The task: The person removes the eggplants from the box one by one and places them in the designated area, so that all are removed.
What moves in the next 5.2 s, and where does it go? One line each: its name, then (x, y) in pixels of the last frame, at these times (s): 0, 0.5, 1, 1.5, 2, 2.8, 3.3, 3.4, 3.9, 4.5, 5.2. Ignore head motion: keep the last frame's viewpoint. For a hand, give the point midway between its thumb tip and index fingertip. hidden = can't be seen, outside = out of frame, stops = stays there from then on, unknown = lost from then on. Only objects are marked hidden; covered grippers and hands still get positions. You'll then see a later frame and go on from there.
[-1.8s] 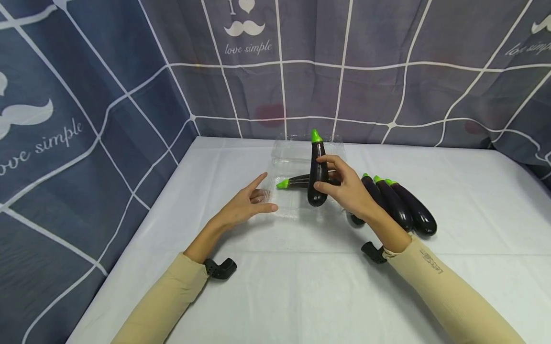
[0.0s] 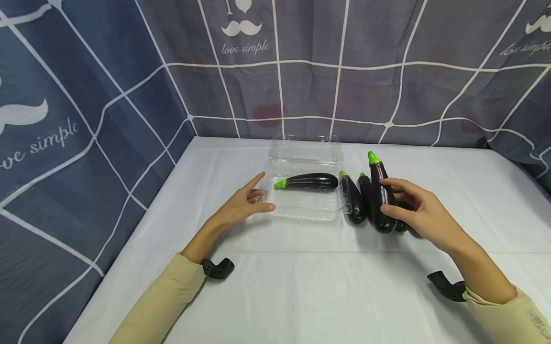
dark purple eggplant with green stem: (381, 195) (409, 198) (428, 201) (441, 200) (437, 202) (430, 206) stops
right hand: (381, 194) (408, 197) (428, 199) (443, 197) (439, 200) (434, 202) (433, 204) (433, 205) (433, 203) (443, 202) (436, 192)

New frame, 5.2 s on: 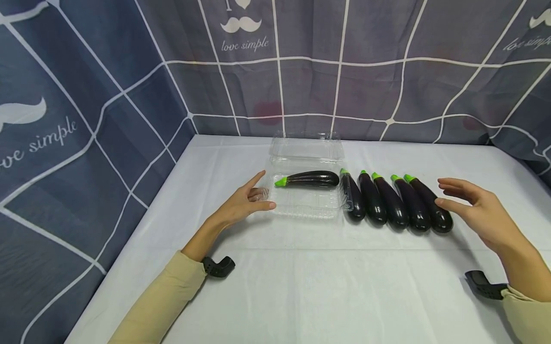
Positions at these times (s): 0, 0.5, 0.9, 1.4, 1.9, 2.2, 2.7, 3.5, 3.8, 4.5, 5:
dark purple eggplant with green stem: (310, 179) (310, 179) (310, 179) (310, 179) (310, 179) (310, 179) (310, 179) (310, 179) (307, 178) (304, 188) (303, 185)
right hand: (438, 189) (409, 194) (391, 190) (367, 189) (351, 185) (334, 180) (322, 178) (307, 166) (305, 168) (300, 181) (297, 189)

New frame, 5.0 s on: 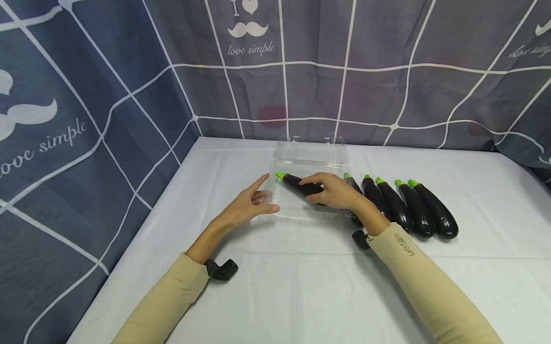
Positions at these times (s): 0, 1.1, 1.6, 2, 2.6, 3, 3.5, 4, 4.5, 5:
dark purple eggplant with green stem: (307, 188) (307, 185) (311, 178) (312, 177) (312, 174) (313, 173) (317, 168) (325, 171) (341, 180) (367, 184)
right hand: (301, 192) (301, 187) (303, 181) (303, 177) (305, 173) (306, 171) (311, 167) (318, 170) (334, 180) (361, 183)

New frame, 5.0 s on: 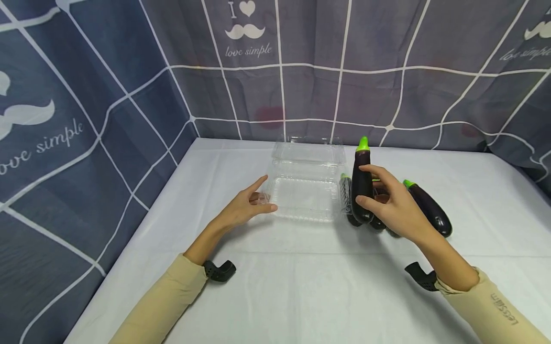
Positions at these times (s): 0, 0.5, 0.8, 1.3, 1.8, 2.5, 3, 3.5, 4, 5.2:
dark purple eggplant with green stem: (362, 183) (386, 185) (404, 181) (429, 187) (454, 195) (460, 207) (459, 207) (457, 208) (452, 211) (452, 211)
right hand: (357, 183) (382, 181) (400, 177) (427, 182) (450, 189) (454, 200) (454, 202) (455, 201) (451, 202) (452, 211)

